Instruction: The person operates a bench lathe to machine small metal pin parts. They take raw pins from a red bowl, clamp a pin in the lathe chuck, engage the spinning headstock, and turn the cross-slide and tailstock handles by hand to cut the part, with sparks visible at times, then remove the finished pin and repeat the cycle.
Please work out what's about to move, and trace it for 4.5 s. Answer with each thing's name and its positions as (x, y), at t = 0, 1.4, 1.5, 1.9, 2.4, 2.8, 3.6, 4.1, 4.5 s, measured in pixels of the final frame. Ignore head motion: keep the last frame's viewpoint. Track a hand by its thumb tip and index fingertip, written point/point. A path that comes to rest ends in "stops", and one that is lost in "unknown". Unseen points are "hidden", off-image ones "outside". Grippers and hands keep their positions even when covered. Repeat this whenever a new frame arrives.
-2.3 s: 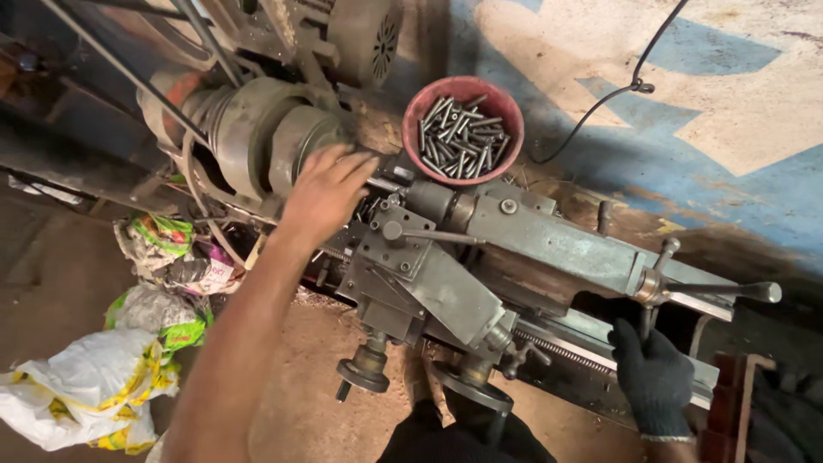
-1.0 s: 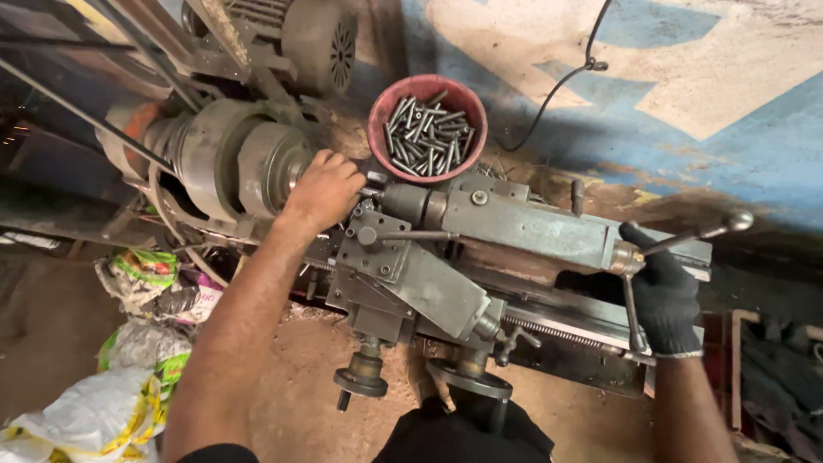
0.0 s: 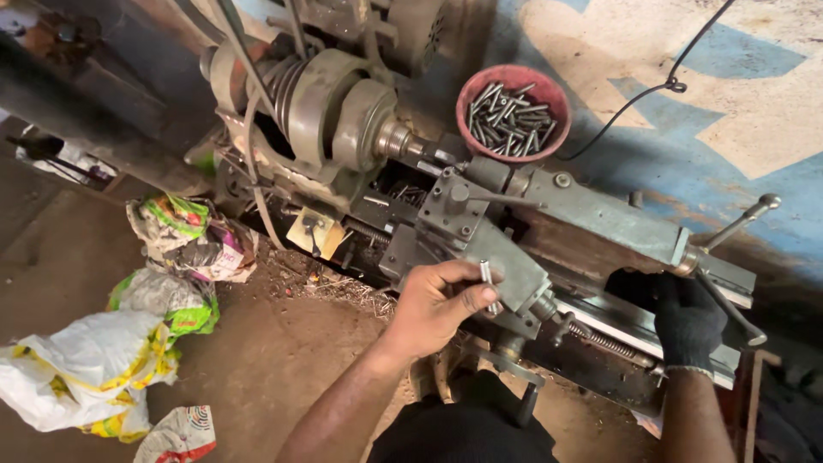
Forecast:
small steel pin: (489, 288) (366, 243) (370, 246) hidden hidden hidden hidden hidden hidden
small steel pin: (375, 201) (375, 201) (375, 201) (375, 201) (381, 208) (486, 118) hidden hidden hidden
small steel pin: hidden hidden hidden hidden hidden hidden (511, 91) (445, 125) (432, 162)
left hand: (492, 292)/(498, 281) (370, 254)/(360, 245) (372, 253)/(360, 243) (377, 222)/(378, 210) (389, 207)/(389, 194) (482, 134)/(478, 121) (476, 128)/(471, 125) (428, 140)/(440, 128) (401, 163)/(414, 162)
right hand: (660, 280)/(670, 277) (673, 278)/(680, 275) (673, 279)/(680, 277) (669, 280)/(676, 281) (664, 291)/(671, 289) (655, 294)/(658, 295) (638, 301)/(644, 302) (644, 295)/(652, 290) (658, 273)/(671, 244)

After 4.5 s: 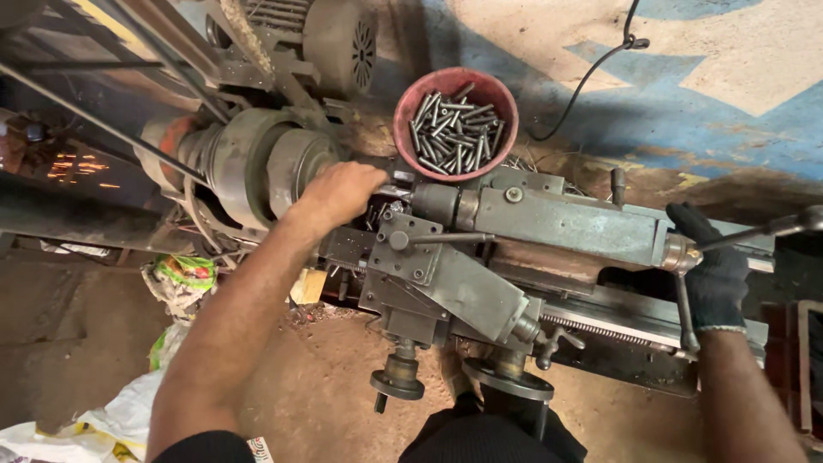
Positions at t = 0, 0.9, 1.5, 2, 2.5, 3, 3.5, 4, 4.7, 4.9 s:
small cross-slide handwheel: (397, 383) (397, 383) (397, 383) (408, 370) (402, 386) (409, 384) stops
left hand: (366, 192)/(379, 187) (379, 192)/(377, 192) (358, 316)/(351, 309) (449, 360)/(403, 332) (396, 370)/(436, 359) (397, 368)/(424, 363) (440, 389)/(408, 365) (447, 385)/(383, 362) (378, 376)/(430, 376) (366, 370)/(356, 348)
right hand: (666, 245)/(674, 212) (730, 368)/(701, 339) (793, 188)/(799, 163) unknown

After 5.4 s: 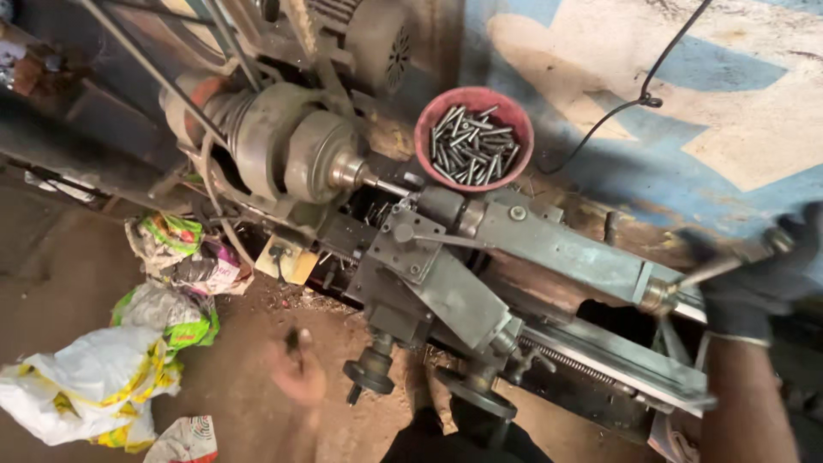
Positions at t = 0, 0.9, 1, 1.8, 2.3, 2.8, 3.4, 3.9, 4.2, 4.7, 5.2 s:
left hand: (302, 328)/(293, 326) (448, 164)/(441, 163) (436, 147)/(436, 145) (367, 191)/(383, 190) (383, 186)/(386, 183) (345, 254)/(339, 243) (395, 396)/(396, 388) (360, 369)/(376, 365) (388, 389)/(370, 363) (399, 393)/(352, 354) (328, 359)/(318, 339)
right hand: (725, 222)/(743, 211) (672, 270)/(723, 238) (670, 267)/(710, 234) (695, 264)/(718, 234) (693, 380)/(680, 366) (785, 293)/(803, 269) (790, 247)/(784, 242) (787, 248)/(785, 239) (786, 244)/(779, 239) (788, 246)/(785, 238) (636, 326)/(648, 337)

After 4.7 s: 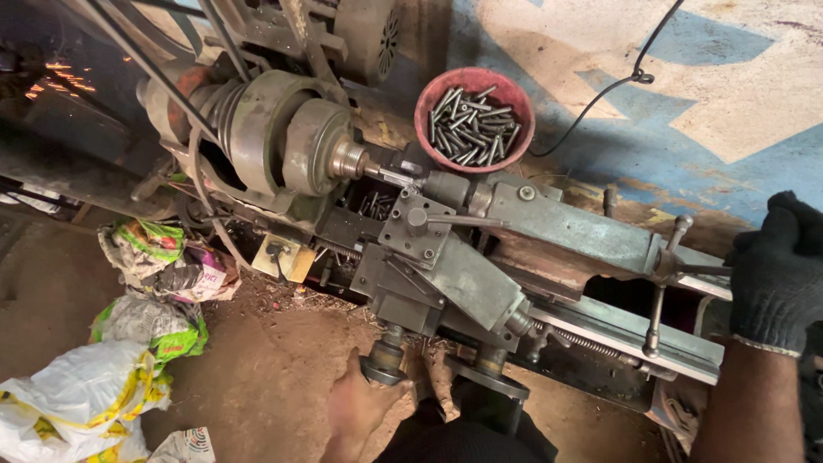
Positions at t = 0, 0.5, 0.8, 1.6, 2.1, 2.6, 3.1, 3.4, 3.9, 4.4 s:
three-spoke tailstock handle: (665, 265) (665, 268) (659, 273) (639, 280) (641, 280) (644, 277) (650, 273) (657, 272) (661, 269) (666, 264)
small steel pin: hidden hidden hidden hidden (437, 124) (397, 174) (393, 183) stops
left hand: (407, 387)/(354, 352) (330, 359)/(316, 339) (311, 343)/(309, 333) (415, 120)/(411, 116) (433, 111)/(447, 105) (384, 179)/(391, 168) (365, 184)/(374, 184) (373, 180)/(380, 180) (327, 277)/(322, 268) (384, 377)/(381, 387)
right hand: (778, 213)/(774, 206) (635, 302)/(646, 311) (690, 214)/(707, 228) (625, 271)/(637, 242) (621, 272)/(637, 246) (624, 273)/(639, 244) (639, 256)/(646, 230) (668, 374)/(653, 359) (782, 246)/(780, 232) (779, 217)/(771, 211)

